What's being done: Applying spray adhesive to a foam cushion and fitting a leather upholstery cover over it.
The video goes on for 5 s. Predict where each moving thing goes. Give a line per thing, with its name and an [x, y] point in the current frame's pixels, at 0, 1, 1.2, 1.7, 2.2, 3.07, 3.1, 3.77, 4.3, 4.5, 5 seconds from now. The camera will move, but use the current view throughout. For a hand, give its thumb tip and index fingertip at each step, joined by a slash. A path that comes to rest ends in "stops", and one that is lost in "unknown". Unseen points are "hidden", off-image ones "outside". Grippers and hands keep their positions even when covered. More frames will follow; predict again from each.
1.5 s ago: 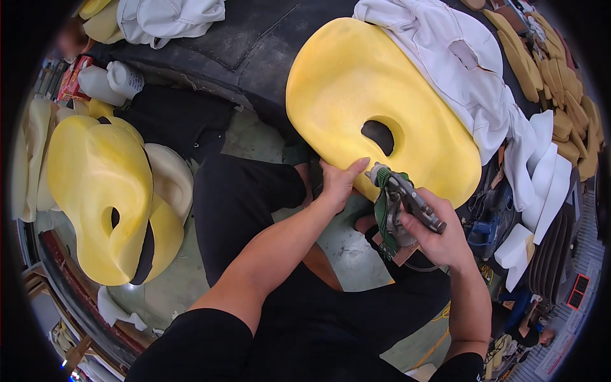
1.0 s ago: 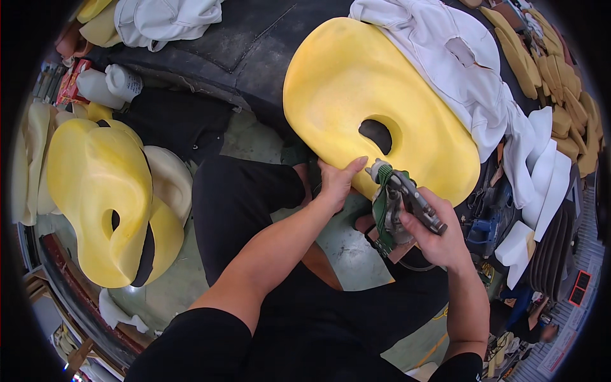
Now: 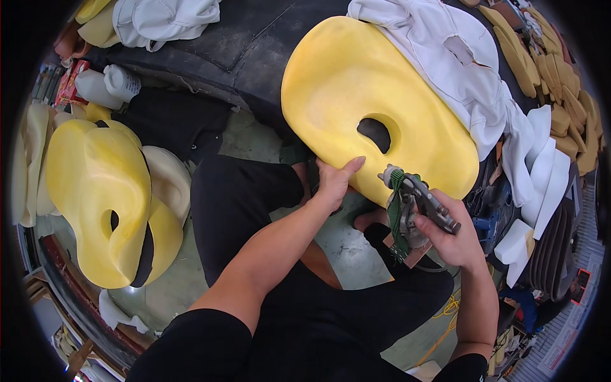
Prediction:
metal spray gun with green strap: [412, 208] [408, 204] [405, 199] [411, 197] [411, 195] [416, 204] [414, 205] [397, 214] [406, 222] [406, 228] [401, 221]
right hand: [417, 223]/[420, 216] [412, 213]/[416, 207] [411, 206]/[411, 198] [414, 202]/[414, 194] [413, 201]/[414, 195] [417, 215]/[420, 208] [416, 216]/[419, 209] [401, 225]/[402, 215] [411, 254]/[416, 242] [415, 263]/[420, 254] [405, 237]/[407, 221]

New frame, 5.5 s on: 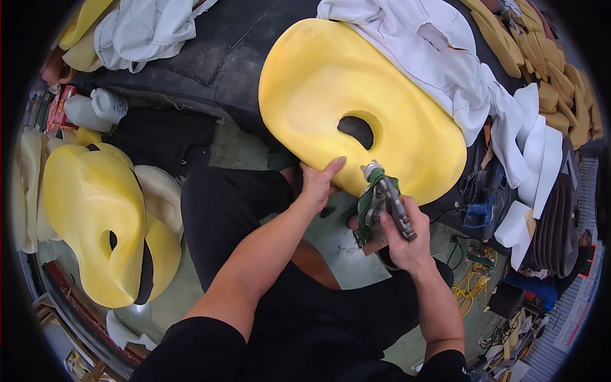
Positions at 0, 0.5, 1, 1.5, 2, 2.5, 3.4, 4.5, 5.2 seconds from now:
yellow foam cushion with a hole: [362, 103] [367, 105] [390, 115] [445, 143] [445, 143] [445, 143] [445, 143] [445, 143] [429, 149]
metal spray gun with green strap: [382, 204] [389, 211] [403, 213] [411, 254] [429, 255] [437, 264] [421, 251] [416, 221] [403, 233]
left hand: [342, 159]/[319, 150] [342, 158]/[320, 149] [367, 161]/[340, 163] [358, 201]/[351, 204] [399, 230]/[399, 235] [407, 249]/[406, 247] [385, 221]/[390, 232] [347, 168]/[354, 151] [343, 97]/[331, 69]
right hand: [383, 216]/[389, 207] [389, 220]/[395, 210] [404, 226]/[412, 207] [412, 287]/[418, 275] [449, 292]/[456, 267] [473, 295]/[469, 277] [430, 290]/[438, 261] [411, 227]/[413, 227] [402, 241]/[405, 240]

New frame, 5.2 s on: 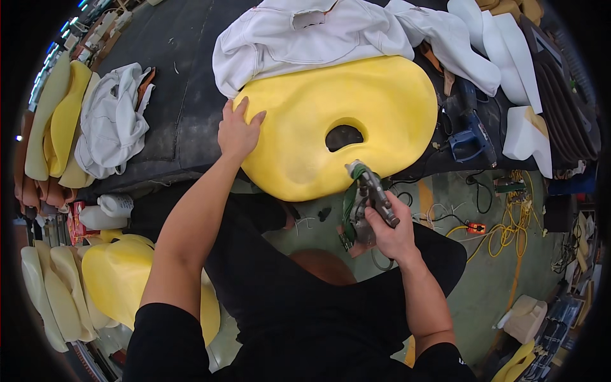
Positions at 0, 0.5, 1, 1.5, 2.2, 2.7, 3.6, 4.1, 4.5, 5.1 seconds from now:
yellow foam cushion with a hole: [335, 113] [337, 114] [341, 115] [341, 98] [339, 95] [341, 94] [343, 94] [343, 95] [339, 95] [336, 95]
metal spray gun with green strap: [365, 202] [362, 209] [387, 199] [382, 173] [385, 176] [387, 180] [401, 191] [406, 186] [404, 178] [404, 174]
left hand: [262, 115]/[244, 99] [259, 112]/[245, 100] [245, 118]/[233, 107] [242, 115]/[228, 108] [245, 115]/[233, 106] unknown
right hand: [367, 210]/[372, 208] [365, 217]/[369, 214] [387, 203]/[390, 197] [383, 179]/[387, 174] [385, 180]/[390, 176] [389, 185]/[393, 182] [404, 194]/[407, 191] [408, 186]/[410, 184] [406, 178]/[408, 177] [405, 176]/[409, 173]

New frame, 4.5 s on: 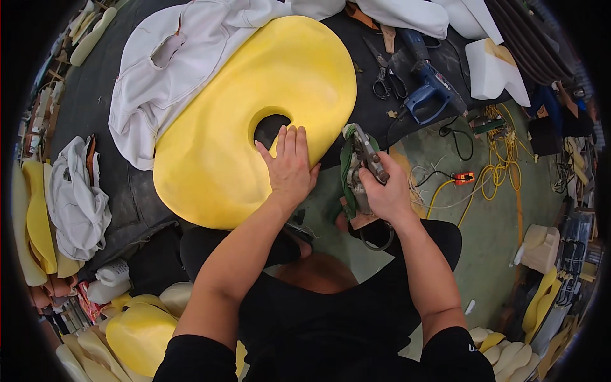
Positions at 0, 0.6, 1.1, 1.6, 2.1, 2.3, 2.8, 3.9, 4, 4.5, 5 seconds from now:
yellow foam cushion with a hole: [255, 107] [254, 107] [255, 106] [255, 106] [255, 106] [254, 106] hidden [222, 128] [223, 128] [223, 127] hidden
metal spray gun with green strap: [361, 170] [359, 167] [352, 161] [339, 156] [366, 179] [367, 170] [365, 166] [334, 192] [339, 187] [343, 187] [332, 192]
right hand: [363, 170]/[366, 167] [360, 169]/[364, 164] [355, 166]/[358, 160] [345, 160]/[349, 155] [368, 178]/[371, 173] [368, 170]/[372, 164] [366, 161]/[371, 156] [338, 191]/[341, 187] [341, 188]/[344, 184] [345, 188]/[347, 185] [338, 193]/[339, 189]

